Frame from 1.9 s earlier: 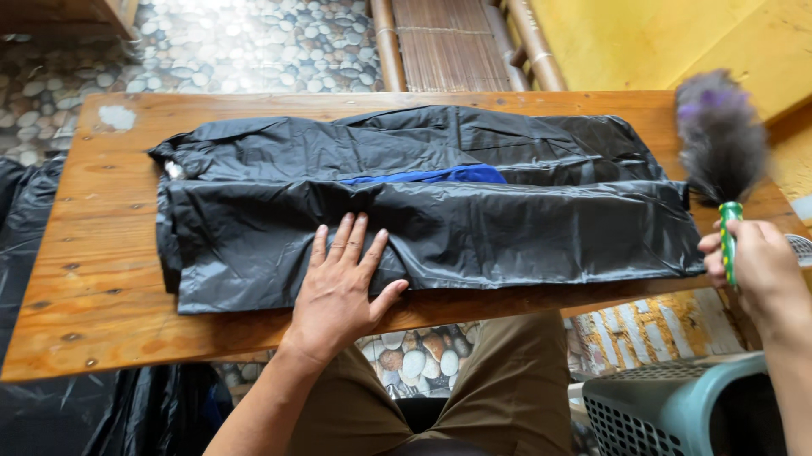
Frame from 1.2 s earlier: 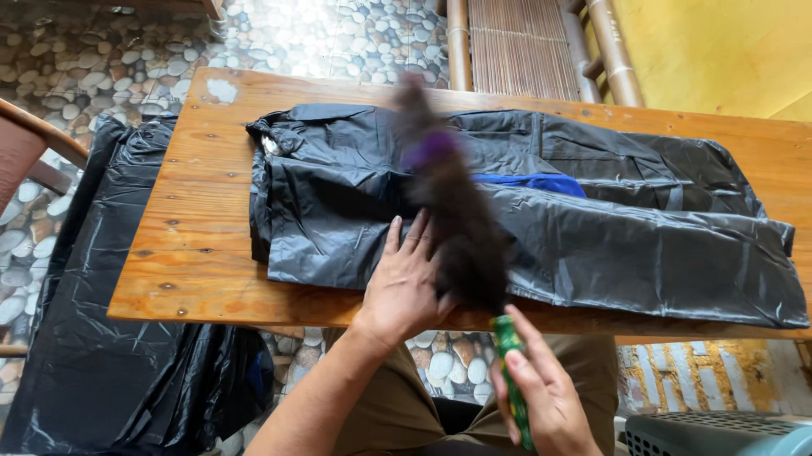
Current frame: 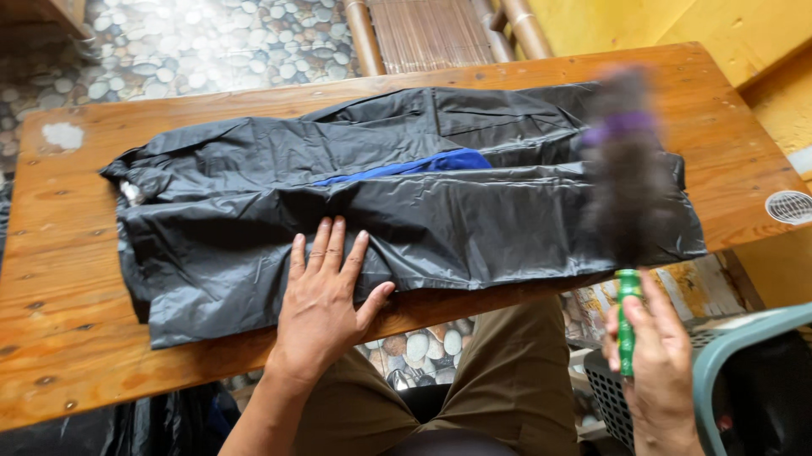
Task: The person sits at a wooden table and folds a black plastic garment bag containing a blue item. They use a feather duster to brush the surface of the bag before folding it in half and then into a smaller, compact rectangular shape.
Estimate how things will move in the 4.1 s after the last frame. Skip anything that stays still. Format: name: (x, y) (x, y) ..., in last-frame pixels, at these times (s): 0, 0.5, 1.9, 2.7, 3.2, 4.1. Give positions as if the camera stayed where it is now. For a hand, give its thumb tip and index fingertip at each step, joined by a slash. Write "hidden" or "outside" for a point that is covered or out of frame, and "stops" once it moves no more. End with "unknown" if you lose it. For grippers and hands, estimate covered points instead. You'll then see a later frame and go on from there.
black plastic garment bag: (403, 206) (423, 202) (407, 206) (412, 205) (425, 196) (411, 179)
feather duster with green handle: (627, 203) (443, 242) (497, 228) (714, 130) (709, 120) (709, 120)
left hand: (391, 287)/(365, 234) (390, 287)/(362, 234) (389, 289)/(366, 234) (380, 275)/(369, 237) (365, 177)/(310, 184) (221, 167)/(179, 140)
right hand: (623, 307)/(629, 269) (525, 345)/(511, 296) (569, 339)/(554, 299) (729, 216)/(754, 180) (698, 158)/(701, 136) (594, 137)/(601, 112)

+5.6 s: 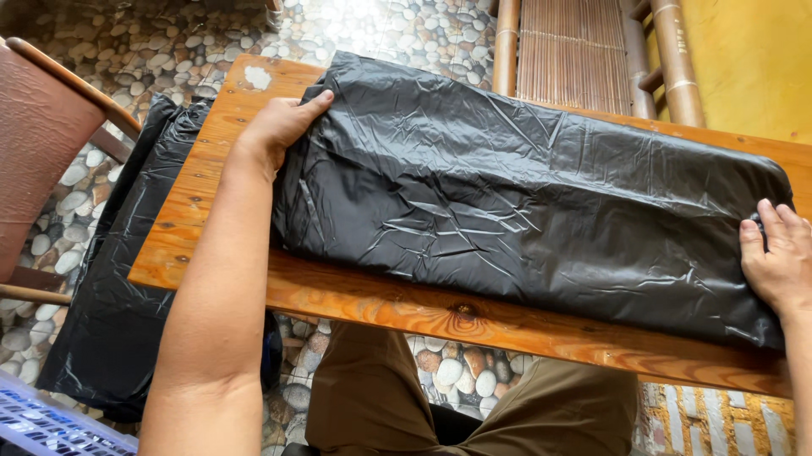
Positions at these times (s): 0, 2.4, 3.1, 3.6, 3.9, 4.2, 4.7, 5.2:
black plastic garment bag: (514, 203) (534, 206) (532, 208) (521, 212) (521, 211) (522, 211) (535, 203) (540, 203)
feather duster with green handle: hidden (802, 209) (628, 230) outside outside outside stops
left hand: (333, 93)/(328, 118) (354, 127)/(349, 110) (354, 139)/(348, 117) (349, 140)/(343, 115) unknown
right hand: (745, 224)/(763, 203) (784, 225)/(789, 194) (653, 333)/(653, 283) outside outside (811, 203)/outside (778, 201)/(777, 208) (781, 206)/(768, 203)

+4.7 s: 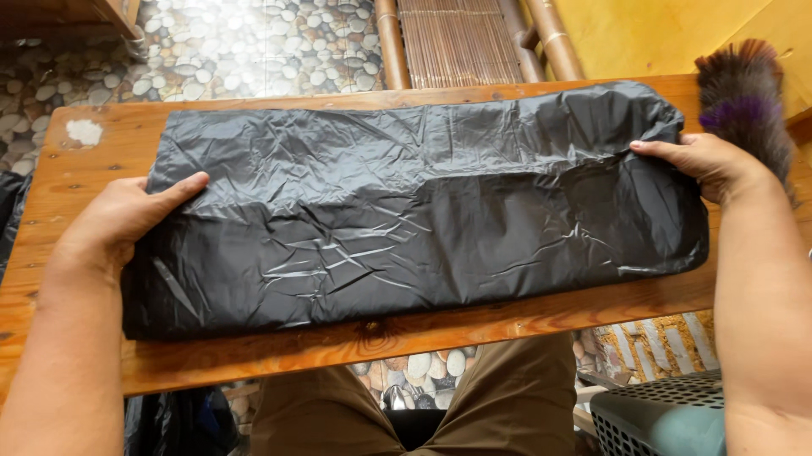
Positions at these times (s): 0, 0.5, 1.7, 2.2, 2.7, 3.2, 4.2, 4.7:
black plastic garment bag: (419, 205) (423, 205) (372, 54) (397, 207) (392, 207) (383, 213) (398, 208) (378, 209)
feather duster with green handle: (755, 146) (755, 146) (755, 146) (755, 146) (755, 146) (755, 146) (749, 173) (728, 153)
left hand: (204, 177)/(203, 193) (188, 170)/(196, 167) (35, 71)/outside (133, 245)/(165, 240) (124, 254)/(116, 201) (349, 279)/(343, 215) (357, 142)/(345, 133) (358, 280)/(358, 240)
right hand: (631, 148)/(634, 152) (636, 150)/(627, 148) (703, 72)/(696, 46) (687, 179)/(653, 173) (569, 266)/(541, 207) (581, 212)/(550, 187) (743, 220)/(763, 211) (730, 194)/(733, 188)

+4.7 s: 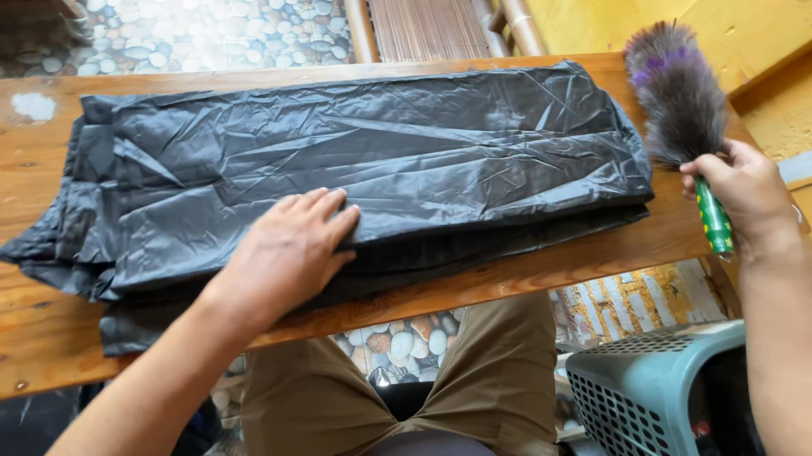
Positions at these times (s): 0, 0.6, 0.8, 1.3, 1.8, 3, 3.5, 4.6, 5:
black plastic garment bag: (368, 184) (353, 189) (357, 187) (363, 175) (343, 196) (348, 192) (354, 187) (398, 199) (390, 204)
feather duster with green handle: (689, 127) (412, 187) (165, 314) (274, 283) (484, 213) (678, 129) stops
left hand: (350, 254)/(350, 214) (255, 318)/(219, 274) (250, 320)/(213, 278) (247, 317)/(211, 276) (251, 315)/(214, 278) (220, 345)/(225, 269) (265, 334)/(244, 260) (102, 340)/(59, 276) (91, 303)/(136, 253)
right hand: (690, 167)/(692, 161) (467, 286)/(457, 235) (345, 366)/(312, 317) (410, 365)/(392, 319) (525, 320)/(530, 281) (632, 188)/(635, 136) (518, 249)/(479, 210) (558, 234)/(511, 214) (562, 231)/(540, 219)

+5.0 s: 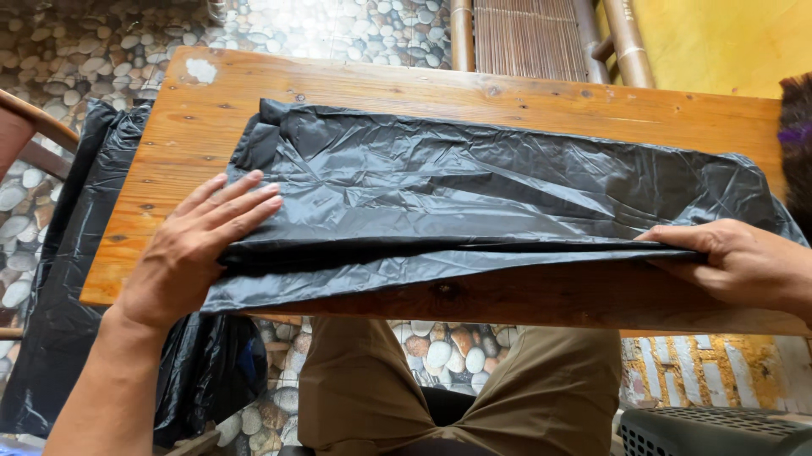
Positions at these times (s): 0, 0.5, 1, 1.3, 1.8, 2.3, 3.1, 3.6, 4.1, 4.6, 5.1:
black plastic garment bag: (495, 203) (490, 203) (472, 185) (471, 180) (470, 176) (464, 173) (481, 171) (484, 172) (452, 164) (458, 167) (451, 168)
left hand: (229, 238)/(277, 202) (263, 205)/(264, 208) (255, 170)/(247, 147) (251, 161)/(241, 135) (249, 156)/(247, 132) (270, 149)/(242, 170) (279, 150)/(244, 139) (278, 152)/(242, 141) (409, 139)/(394, 94) (446, 144)/(425, 113) (441, 145)/(417, 113)
right hand: (662, 264)/(637, 248) (679, 257)/(662, 257) (802, 263)/(789, 227) (752, 242)/(749, 218) (755, 198)/(751, 197) (720, 188)/(743, 212) (721, 184)/(746, 186) (520, 177)/(527, 132) (510, 174)/(514, 137) (558, 154)/(569, 123) (564, 139)/(577, 122)

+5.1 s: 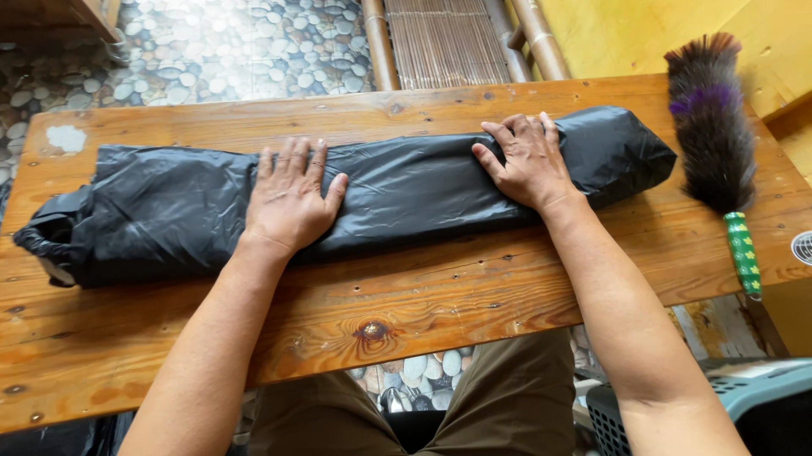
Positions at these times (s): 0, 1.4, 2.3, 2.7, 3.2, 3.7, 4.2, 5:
left hand: (349, 177)/(321, 146) (340, 184)/(313, 149) (215, 189)/(185, 154) (210, 185)/(187, 154) (212, 185)/(189, 155) (215, 185)/(190, 155) (386, 186)/(361, 133) (415, 212)/(390, 163)
right hand: (473, 148)/(485, 127) (541, 143)/(540, 115) (543, 141)/(542, 117) (557, 138)/(545, 117) (552, 140)/(545, 118) (412, 196)/(409, 152) (406, 203)/(401, 160) (491, 179)/(488, 144)

